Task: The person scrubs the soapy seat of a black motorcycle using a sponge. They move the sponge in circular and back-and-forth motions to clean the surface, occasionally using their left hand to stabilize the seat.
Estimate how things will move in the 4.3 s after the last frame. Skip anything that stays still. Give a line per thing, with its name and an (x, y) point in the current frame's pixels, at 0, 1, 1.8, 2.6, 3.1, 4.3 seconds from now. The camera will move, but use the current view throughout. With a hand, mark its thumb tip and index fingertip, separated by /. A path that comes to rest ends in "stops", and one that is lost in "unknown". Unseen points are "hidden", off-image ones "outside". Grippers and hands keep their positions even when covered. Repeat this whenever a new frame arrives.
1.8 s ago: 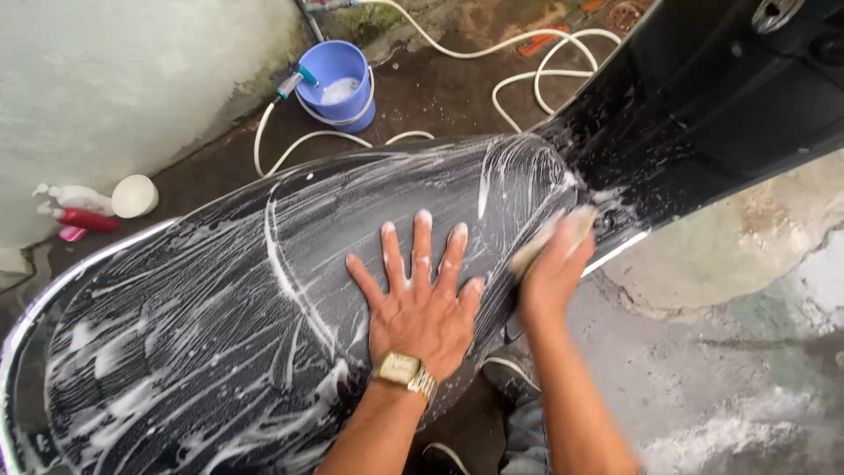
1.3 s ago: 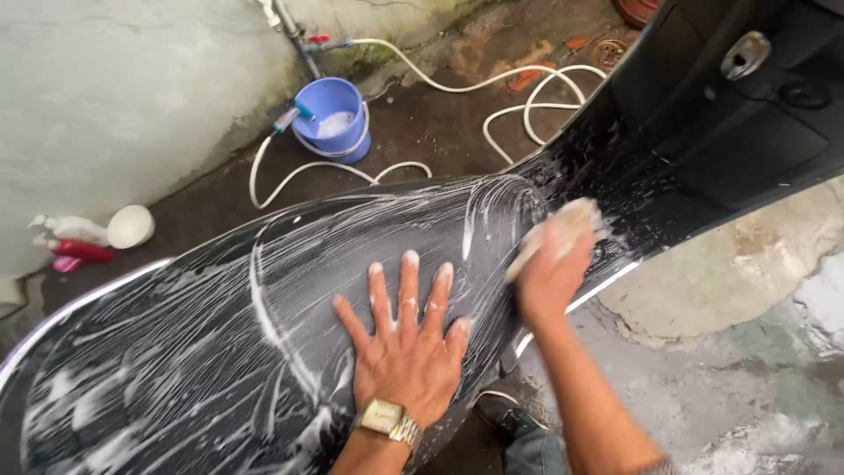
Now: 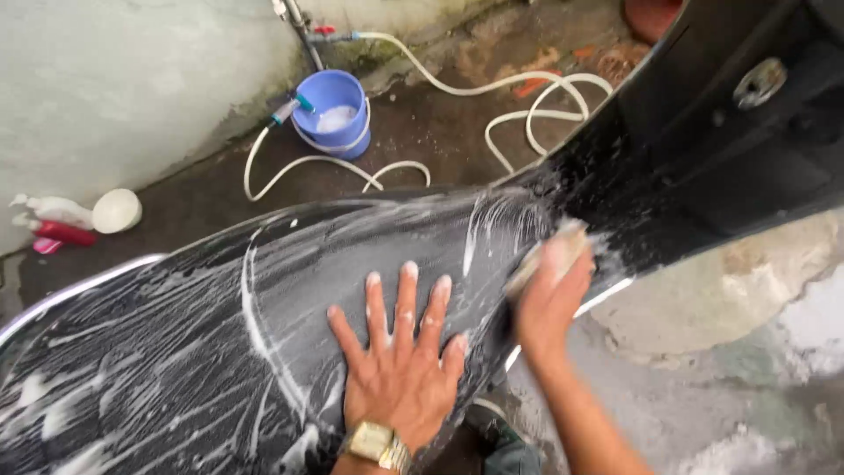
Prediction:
beige soapy sponge cloth: (550, 256) (495, 176) (465, 193) (546, 221) (553, 255) (526, 228)
left hand: (469, 341)/(451, 280) (475, 335)/(437, 269) (472, 340)/(431, 273) (468, 340)/(432, 276) (466, 337)/(438, 273) (466, 328)/(440, 271)
right hand: (560, 250)/(569, 244) (470, 173)/(491, 180) (447, 193)/(449, 171) (545, 215)/(556, 214) (542, 259)/(568, 242) (521, 232)/(540, 214)

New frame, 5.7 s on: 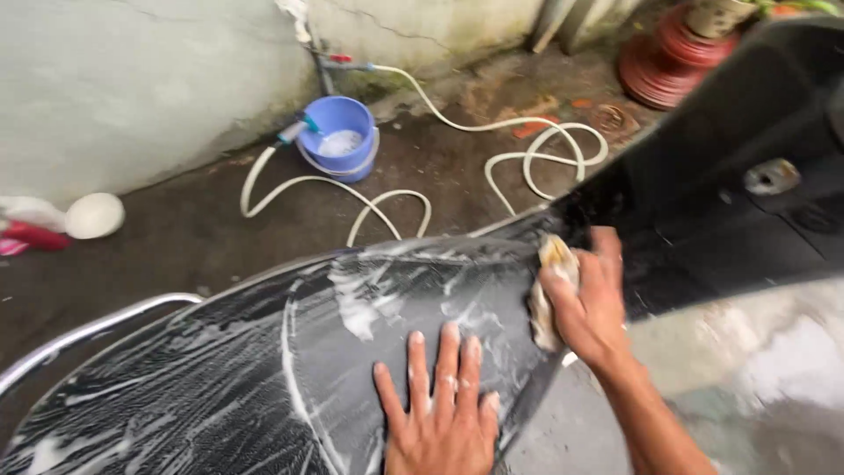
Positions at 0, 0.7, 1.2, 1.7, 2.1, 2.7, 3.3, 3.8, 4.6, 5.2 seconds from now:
beige soapy sponge cloth: (554, 288) (524, 317) (409, 266) (562, 327) (477, 458) (555, 352) (311, 311) (556, 271) (569, 298) (526, 245)
left hand: (500, 394)/(476, 337) (435, 412)/(447, 356) (431, 394)/(409, 359) (445, 390)/(435, 339) (426, 417)/(437, 357) (438, 405)/(445, 350) (441, 432)/(451, 425) (439, 441)/(442, 432) (445, 419)/(453, 397) (450, 413)/(452, 393)
right hand: (550, 282)/(572, 257) (505, 336)/(530, 302) (374, 282)/(375, 268) (583, 316)/(586, 301) (431, 466)/(465, 423) (548, 353)/(550, 330) (288, 341)/(278, 299) (568, 257)/(557, 253) (598, 289)/(581, 281) (537, 234)/(530, 245)

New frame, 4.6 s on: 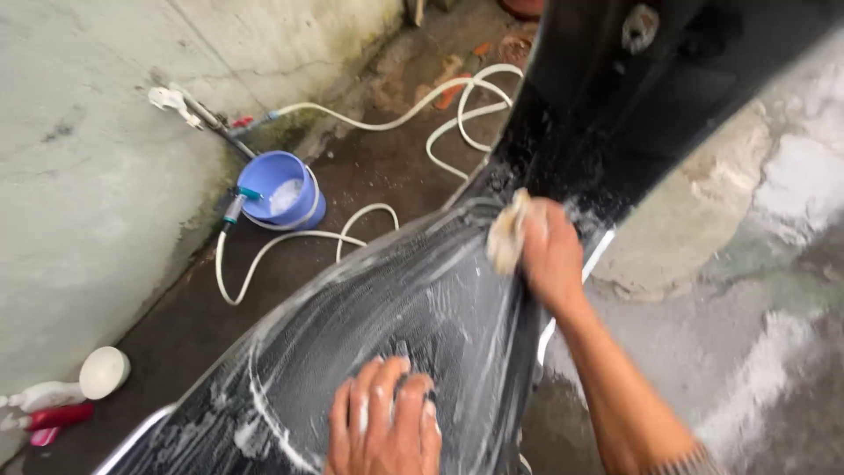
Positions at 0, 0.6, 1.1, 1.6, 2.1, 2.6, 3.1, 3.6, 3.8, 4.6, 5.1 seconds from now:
beige soapy sponge cloth: (510, 232) (453, 205) (475, 372) (534, 247) (513, 305) (468, 296) (484, 194) (486, 400) (499, 249) (440, 253) (271, 467)
left hand: (428, 402)/(428, 377) (424, 394)/(423, 374) (421, 400)/(418, 378) (419, 391)/(422, 374) (416, 391)/(424, 376) (417, 391)/(419, 372) (412, 383)/(422, 378) (422, 402)/(418, 383) (404, 395)/(416, 385) (411, 388)/(419, 378) outside
right hand: (527, 212)/(515, 212) (453, 190)/(459, 202) (477, 383)/(485, 342) (552, 238)/(533, 242) (534, 299)/(529, 271) (418, 326)/(445, 274) (469, 181)/(492, 184) (460, 409)/(481, 370) (486, 258)/(505, 230) (404, 270)/(413, 233) outside/(252, 440)

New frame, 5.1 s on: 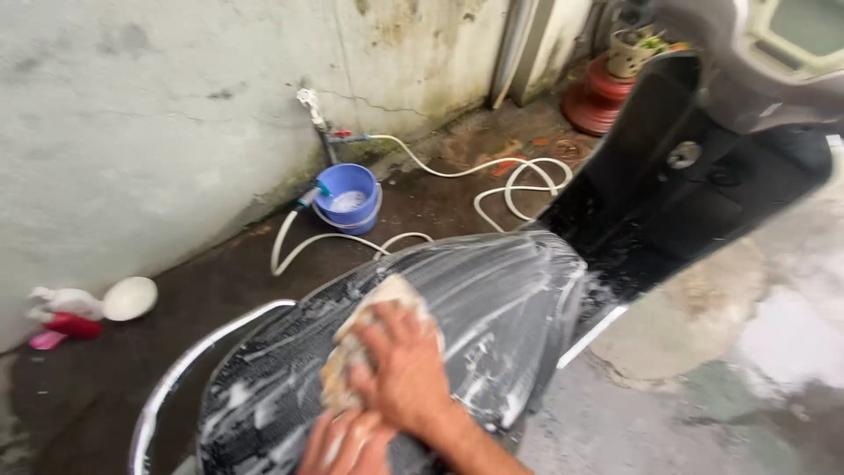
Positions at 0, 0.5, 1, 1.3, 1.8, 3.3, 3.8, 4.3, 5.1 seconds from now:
beige soapy sponge cloth: (376, 343) (336, 413) (254, 432) (473, 303) (467, 299) (402, 258) (437, 230) (442, 229) (360, 284)
left hand: (385, 433)/(396, 413) outside outside (334, 448)/(292, 403) (361, 417)/(335, 356) (359, 402)/(327, 353) (332, 384)/(318, 353) (336, 378)/(328, 364) (327, 385)/(325, 362)
right hand: (362, 361)/(365, 323) (316, 429)/(319, 394) (231, 472)/(235, 417) (441, 323)/(450, 304) (450, 310)/(454, 283) (408, 252)/(416, 245) (432, 224)/(449, 225) (424, 222)/(448, 226) (368, 274)/(366, 256)

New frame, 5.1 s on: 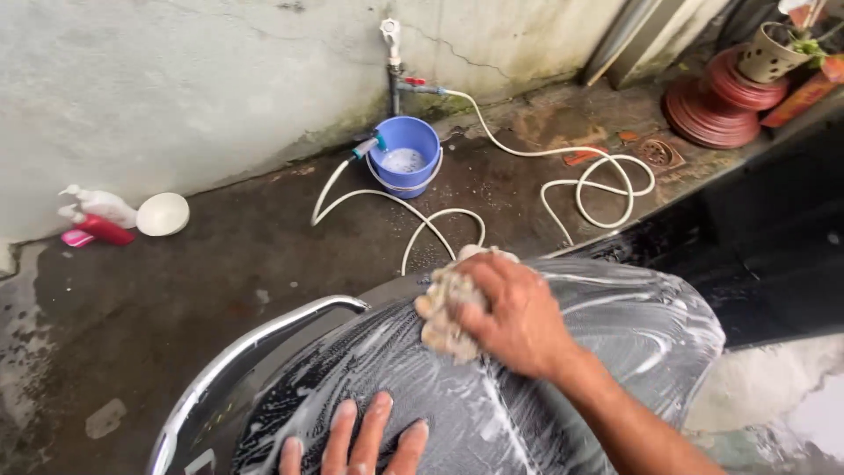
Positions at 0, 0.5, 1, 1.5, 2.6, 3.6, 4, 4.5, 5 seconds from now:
beige soapy sponge cloth: (459, 303) (508, 355) (509, 391) (367, 473) outside outside outside outside outside
left hand: (413, 445)/(418, 417) outside/(410, 432) outside outside outside outside outside outside outside
right hand: (474, 296)/(471, 269) (513, 372)/(512, 331) (489, 415)/(500, 377) outside/(371, 438) outside outside outside outside outside

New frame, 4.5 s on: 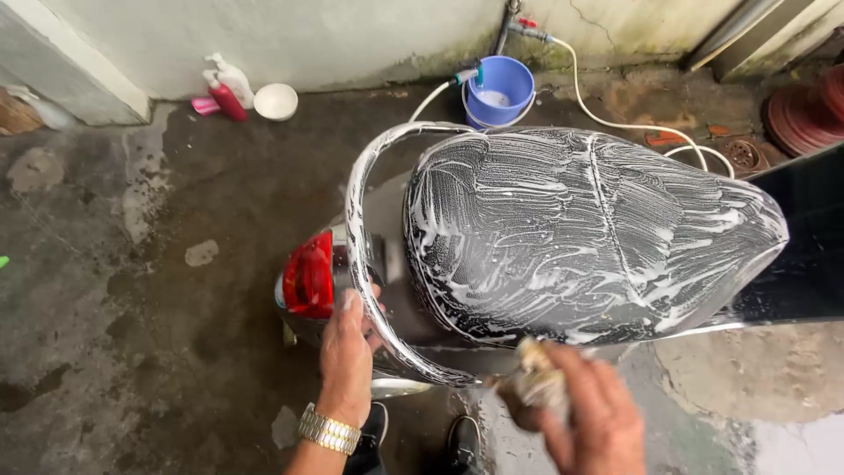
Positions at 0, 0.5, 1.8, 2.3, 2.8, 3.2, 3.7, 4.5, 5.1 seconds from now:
beige soapy sponge cloth: (531, 381) (473, 239) (519, 202) (492, 214) (552, 213) (566, 196) (523, 214) (528, 222) (551, 216)
left hand: (351, 299)/(370, 283) (427, 274)/(403, 238) (423, 265)/(412, 242) (422, 265)/(411, 244) (423, 265)/(411, 245) (423, 266)/(412, 247) (409, 271)/(410, 248) (409, 274)/(411, 247) (407, 273)/(415, 254)
right hand: (536, 394)/(545, 348) (483, 223)/(492, 194) (521, 218)/(503, 190) (477, 233)/(481, 203) (546, 217)/(546, 196) (543, 210)/(548, 190) (512, 224)/(510, 204) (516, 226)/(519, 202) (533, 226)/(538, 199)

